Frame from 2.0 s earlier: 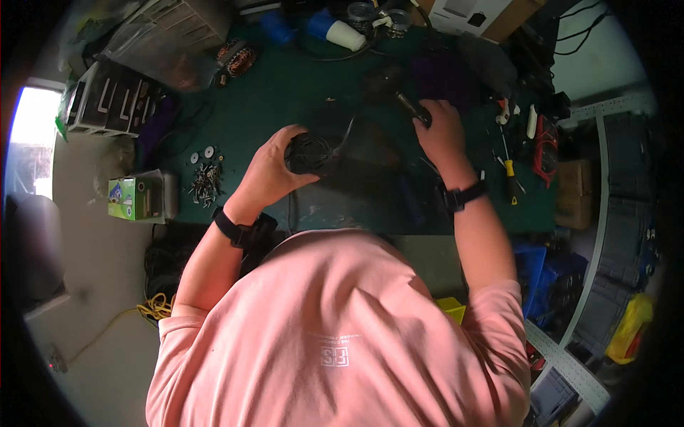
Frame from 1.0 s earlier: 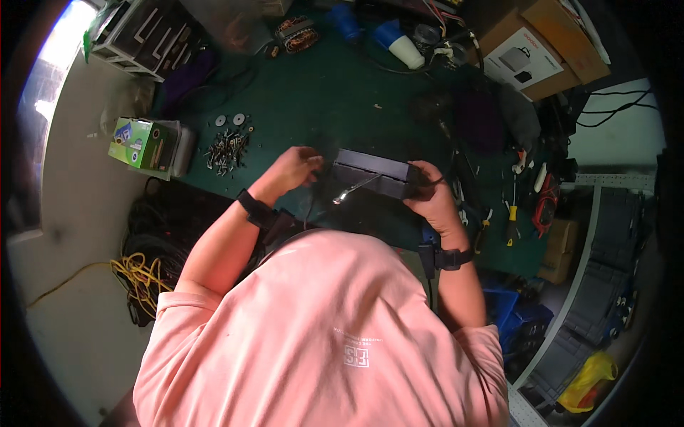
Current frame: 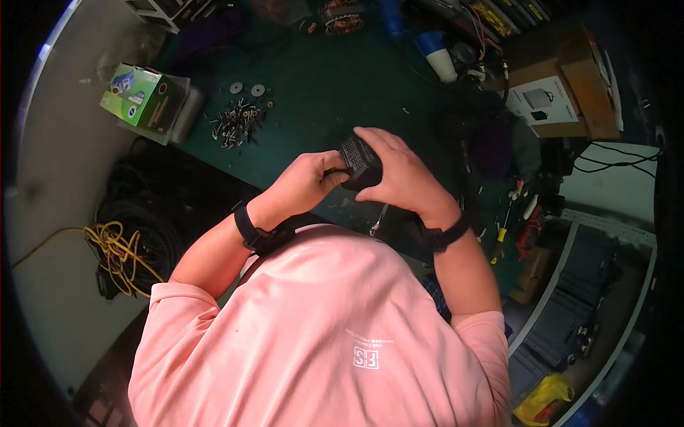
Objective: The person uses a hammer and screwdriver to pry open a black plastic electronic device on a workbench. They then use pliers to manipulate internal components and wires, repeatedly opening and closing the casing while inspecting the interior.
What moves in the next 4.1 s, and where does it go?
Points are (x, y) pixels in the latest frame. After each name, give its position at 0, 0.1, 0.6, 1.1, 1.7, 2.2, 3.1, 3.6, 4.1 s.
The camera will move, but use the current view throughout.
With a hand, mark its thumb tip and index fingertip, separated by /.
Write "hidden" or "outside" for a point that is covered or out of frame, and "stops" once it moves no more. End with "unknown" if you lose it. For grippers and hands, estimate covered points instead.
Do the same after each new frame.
black plastic electronic device: (362, 163) (358, 167) (362, 164) (356, 160) (347, 156) (346, 161) (345, 164) stops
thin metal pry tool: (381, 217) (380, 219) (377, 216) (373, 213) (377, 201) (379, 201) (376, 200) (369, 208) (365, 215)
left hand: (344, 178)/(346, 173) (344, 182)/(347, 175) (348, 182)/(338, 168) (348, 189)/(339, 156) (352, 181)/(348, 155) (347, 185)/(348, 159) (346, 185)/(341, 162) (336, 184)/(322, 191) (327, 180)/(312, 196)
right hand: (365, 194)/(362, 129) (362, 197)/(353, 132) (365, 195)/(357, 135) (357, 190)/(353, 131) (353, 180)/(339, 138) (358, 179)/(335, 148) (354, 179)/(334, 151) (351, 188)/(332, 154) (347, 191)/(332, 152)

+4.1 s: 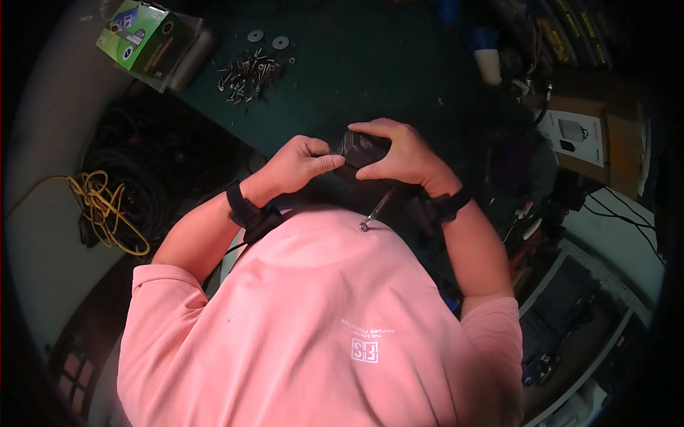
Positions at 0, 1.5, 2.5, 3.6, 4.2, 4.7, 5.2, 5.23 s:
black plastic electronic device: (364, 151) (360, 152) (358, 151) (358, 153) (358, 153) (382, 155) (385, 151) (386, 151)
thin metal pry tool: (377, 209) (372, 205) (367, 204) (357, 200) (357, 194) (382, 217) (369, 220) (367, 219)
left hand: (342, 160)/(321, 174) (346, 172)/(331, 174) (344, 175)/(328, 180) (332, 165)/(315, 172) (304, 139)/(301, 162) (333, 194)/(325, 180) (366, 182)/(349, 172) (368, 179)/(350, 172)
right hand: (362, 177)/(353, 129) (357, 174)/(349, 130) (352, 170)/(349, 128) (349, 170)/(353, 127) (356, 168)/(356, 125) (383, 185)/(383, 126) (380, 179)/(391, 121) (379, 177)/(390, 120)

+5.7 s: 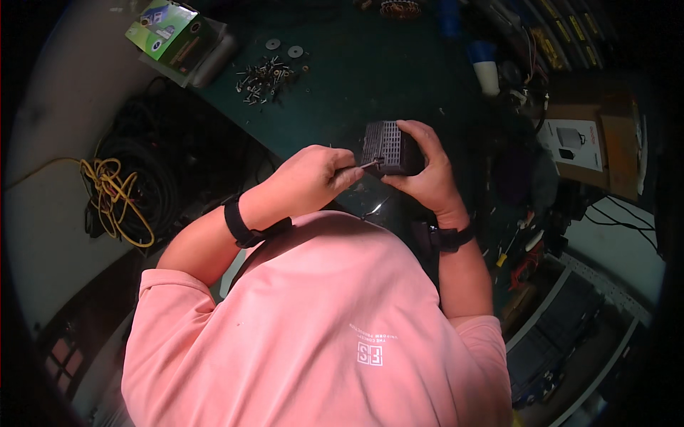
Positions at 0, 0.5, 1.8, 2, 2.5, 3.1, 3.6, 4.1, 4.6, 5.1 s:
black plastic electronic device: (391, 149) (391, 151) (403, 166) (403, 167) (403, 158) (408, 165) (414, 177) (408, 172) (401, 158) (391, 130)
thin metal pry tool: (374, 209) (368, 207) (379, 214) hidden hidden hidden hidden hidden hidden (403, 181)
left hand: (359, 176)/(346, 177) (373, 195)/(372, 117) (391, 193)/(408, 129) (389, 191)/(409, 130) (394, 183)/(405, 121) (397, 192)/(412, 129) (401, 217)/(426, 132) (394, 203)/(414, 132) (390, 188)/(402, 123) (395, 140)/(373, 96)
right hand: (384, 177)/(397, 122) (380, 180)/(404, 127) (397, 184)/(411, 130) (398, 184)/(411, 131) (396, 179)/(408, 120) (396, 185)/(422, 123) (401, 195)/(431, 145) (398, 191)/(427, 141) (396, 181)/(416, 125) (411, 187)/(426, 174)

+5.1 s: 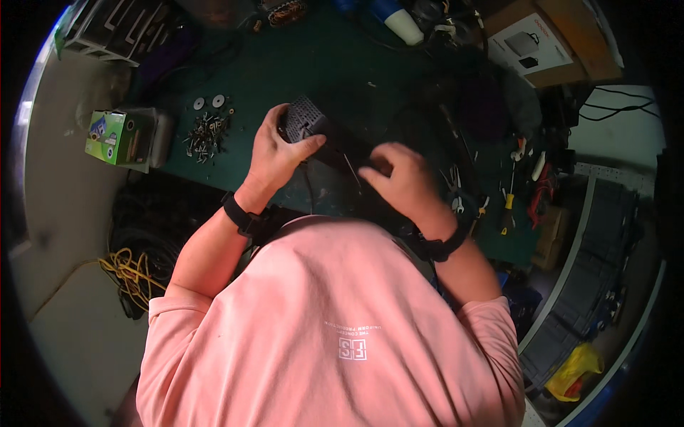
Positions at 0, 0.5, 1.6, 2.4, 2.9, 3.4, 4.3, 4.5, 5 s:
black plastic electronic device: (318, 130) (313, 130) (317, 138) (339, 141) (301, 135) (278, 136) (303, 170) (301, 168) (326, 163)
thin metal pry tool: (352, 171) (344, 145) (346, 161) (349, 182) (306, 170) (278, 170) hidden hidden hidden
left hand: (321, 138)/(291, 107) (298, 117)/(278, 119) (318, 137)/(288, 120) (342, 165)/(325, 104) (281, 165)/(263, 110) (251, 161)/(243, 121) (277, 195)/(276, 146) (282, 191)/(269, 137) (294, 188)/(289, 180)
right hand: (362, 173)/(372, 154) (353, 159)/(358, 164) (340, 174)/(358, 154) (411, 181)/(422, 167) (409, 198)/(419, 185) (397, 202)/(406, 188) (326, 185)/(317, 138) (329, 181)/(320, 144) (349, 183)/(344, 137)

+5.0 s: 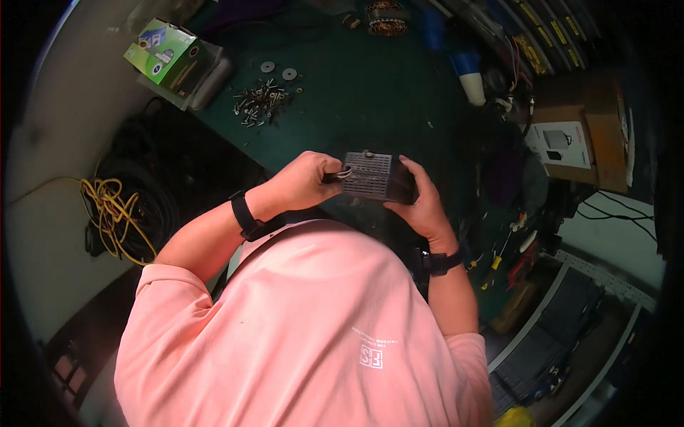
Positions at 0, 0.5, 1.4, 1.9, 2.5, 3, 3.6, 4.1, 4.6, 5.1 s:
black plastic electronic device: (376, 178) (387, 167) (388, 162) (397, 182) (386, 157) (363, 134) (355, 144) (356, 143) (355, 145) (345, 140)
thin metal pry tool: hidden hidden hidden hidden hidden (364, 173) (349, 154) (346, 153) (343, 154) (323, 139)
left hand: (340, 190)/(337, 180) (355, 198)/(352, 190) (358, 210)/(362, 196) (369, 207)/(406, 141) (373, 199)/(387, 121) (362, 152)/(351, 105) (345, 132)/(337, 124) (350, 133)/(342, 121) (346, 137)/(335, 122) (338, 126)/(315, 110)
right hand: (385, 203)/(399, 162) (391, 183)/(399, 142) (375, 188)/(407, 130) (388, 202)/(412, 151) (376, 184)/(395, 122) (368, 146)/(369, 100) (366, 151)/(370, 129) (366, 150)/(374, 133) (372, 154)/(383, 133) (431, 214)/(442, 202)

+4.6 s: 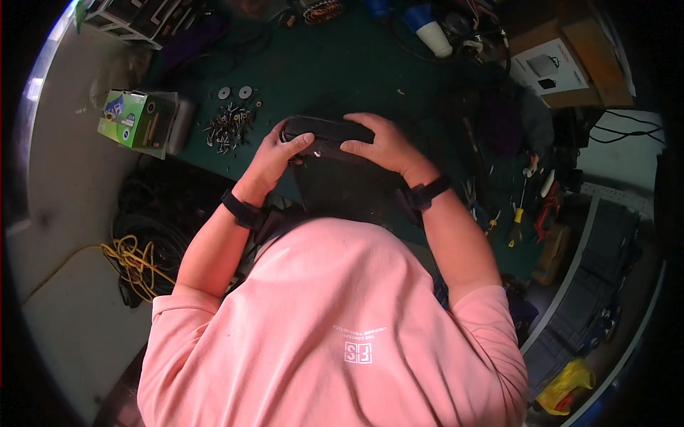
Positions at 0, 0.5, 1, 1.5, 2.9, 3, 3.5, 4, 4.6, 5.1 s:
black plastic electronic device: (326, 139) (319, 136) (315, 130) (325, 132) (335, 134) (334, 133) (334, 134) (334, 134) (332, 142) hidden
blue-handled flat prying tool: hidden (439, 189) (439, 189) (440, 186) (430, 156) (428, 155) (427, 152) (408, 136) (385, 119) hidden
thin metal pry tool: (317, 152) (297, 143) hidden hidden (306, 138) (305, 138) (307, 137) (309, 135) (305, 144) hidden
left hand: (312, 135)/(303, 122) (303, 127)/(283, 117) (298, 119)/(285, 85) (297, 156)/(316, 100) (305, 149)/(323, 104) (306, 149)/(323, 104) unknown
right hand: (344, 143)/(351, 117) (427, 185)/(434, 169) (433, 218)/(444, 206) (434, 217)/(449, 202) (449, 171)/(466, 165) (446, 170)/(463, 164) (447, 165)/(464, 157) (400, 137)/(419, 129) (375, 75)/(379, 76) (345, 164)/(355, 159)

